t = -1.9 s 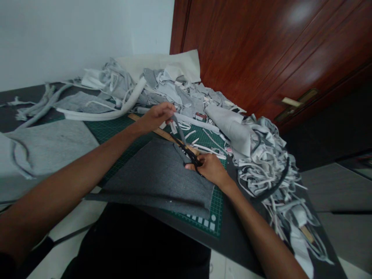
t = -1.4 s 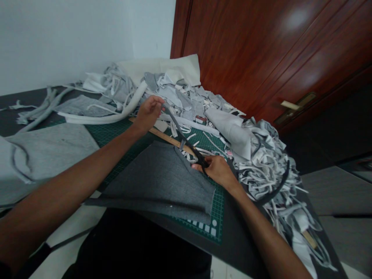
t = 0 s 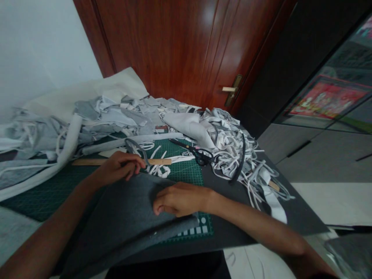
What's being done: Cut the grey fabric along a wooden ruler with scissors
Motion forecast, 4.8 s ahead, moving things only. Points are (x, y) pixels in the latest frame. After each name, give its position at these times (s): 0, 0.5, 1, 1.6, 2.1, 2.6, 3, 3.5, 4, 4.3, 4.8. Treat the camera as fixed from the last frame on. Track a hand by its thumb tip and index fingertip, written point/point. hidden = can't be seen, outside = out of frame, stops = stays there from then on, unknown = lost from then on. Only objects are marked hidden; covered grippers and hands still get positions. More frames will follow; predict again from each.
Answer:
dark grey fabric panel: (134, 215) (145, 205) (148, 201) (152, 198) (153, 196) (151, 197) (150, 195) (153, 195) stops
left hand: (139, 165)/(144, 170) (151, 171)/(155, 169) (153, 158)/(157, 159) (162, 166)/(166, 164) (159, 160)/(156, 165) (154, 160)/(154, 161) (151, 160)/(153, 159) (148, 159)/(151, 159) (136, 161)/(149, 161) (136, 161)/(148, 161) (138, 164)/(149, 165)
right hand: (161, 211)/(159, 218) (171, 170)/(176, 168) (173, 167)/(176, 165) (175, 162)/(176, 163) (176, 163)/(175, 160) (183, 161)/(180, 158) stops

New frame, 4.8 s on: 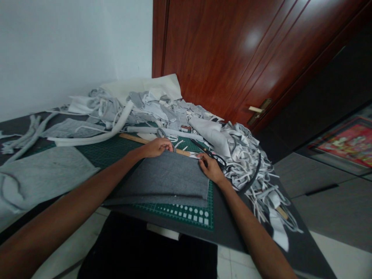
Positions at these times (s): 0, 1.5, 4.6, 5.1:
dark grey fabric panel: (167, 178) (177, 171) stops
right hand: (199, 161)/(196, 157) (212, 157)/(207, 157) unknown

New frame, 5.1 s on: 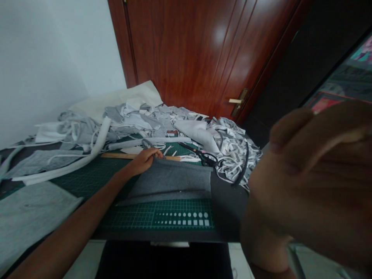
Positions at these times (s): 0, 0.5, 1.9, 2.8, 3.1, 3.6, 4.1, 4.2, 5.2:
dark grey fabric panel: (170, 181) (171, 181) (173, 178) (175, 177) (176, 175) (172, 176) (170, 176) (171, 176) (175, 173)
left hand: (152, 159)/(161, 158) (151, 159)/(160, 158) (166, 165)/(175, 164) (172, 172)/(184, 173) (172, 170)/(181, 165) (168, 163)/(175, 155) (168, 161)/(172, 153) (168, 161)/(172, 153) (167, 160)/(169, 152)

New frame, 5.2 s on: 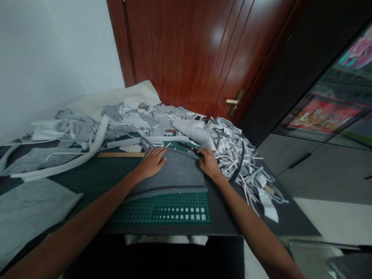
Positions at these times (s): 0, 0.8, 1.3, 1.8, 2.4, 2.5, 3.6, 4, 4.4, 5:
dark grey fabric panel: (173, 171) (170, 168) (172, 170) (177, 172) (171, 177) (172, 178) (166, 168) (168, 172) (167, 181) (168, 185)
wooden ruler: (138, 155) (138, 155) (138, 155) (138, 155) (131, 151) (132, 151) (165, 178) (164, 181) (158, 197) (158, 221)
left hand: (165, 159)/(167, 151) (150, 153)/(157, 150) (165, 167)/(178, 167) (172, 173)/(176, 178) (172, 173)/(177, 179) (172, 173)/(177, 179) (163, 154)/(170, 155) (166, 169)/(173, 168) (166, 170)/(173, 171) (168, 172)/(174, 170)
right hand: (202, 160)/(196, 153) (199, 155)/(195, 154) (199, 155)/(194, 153) (199, 155)/(195, 153) (170, 156)/(165, 155) (168, 157)/(163, 156) (199, 166)/(197, 169) (187, 176)/(180, 177) (189, 195)/(182, 200) (197, 211)/(184, 211)

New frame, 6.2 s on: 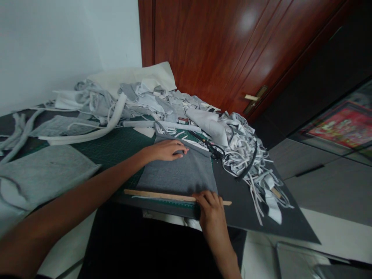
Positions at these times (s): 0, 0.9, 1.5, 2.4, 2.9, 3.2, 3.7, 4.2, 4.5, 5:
dark grey fabric panel: (179, 170) (180, 170) (181, 170) (181, 171) (181, 171) (181, 172) (179, 172) (190, 168) stops
wooden ruler: (178, 198) (178, 196) (177, 197) (178, 200) (179, 201) (178, 203) (173, 204) (175, 204) (179, 205) (182, 202)
right hand: (205, 204)/(190, 195) (203, 206)/(187, 195) (203, 206)/(188, 197) (205, 210)/(189, 200) (205, 210)/(189, 200) (206, 215)/(189, 202) (206, 220)/(188, 202) (199, 217)/(187, 201) (198, 216)/(188, 202) (201, 209)/(192, 203)

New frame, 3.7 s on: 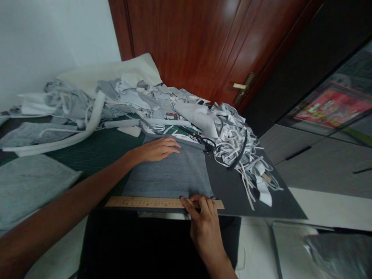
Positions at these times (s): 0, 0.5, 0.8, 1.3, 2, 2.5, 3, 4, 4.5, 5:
dark grey fabric panel: (170, 170) (177, 165) (177, 165) (177, 165) (177, 165) (177, 165) (177, 165) (177, 165) (171, 165) (170, 168)
wooden ruler: (165, 203) (167, 203) (170, 203) (173, 199) (172, 192) (173, 190) (173, 192) (169, 192) (167, 195) (165, 201)
left hand: (172, 152)/(181, 156) (174, 173)/(181, 172) (174, 210)/(182, 200) (170, 199)/(172, 201) (168, 190)/(171, 192) (169, 188)/(174, 190) (162, 191)/(177, 191) (162, 189)/(174, 190) (161, 194)/(173, 192) (160, 206)/(173, 199)
right hand: (199, 214)/(180, 199) (192, 212)/(179, 198) (191, 212)/(180, 199) (193, 204)/(184, 199) (209, 200)/(205, 191) (209, 190)/(204, 192) (208, 194)/(202, 196) (172, 175)/(170, 175) (173, 177)/(170, 176) (179, 183)/(170, 179)

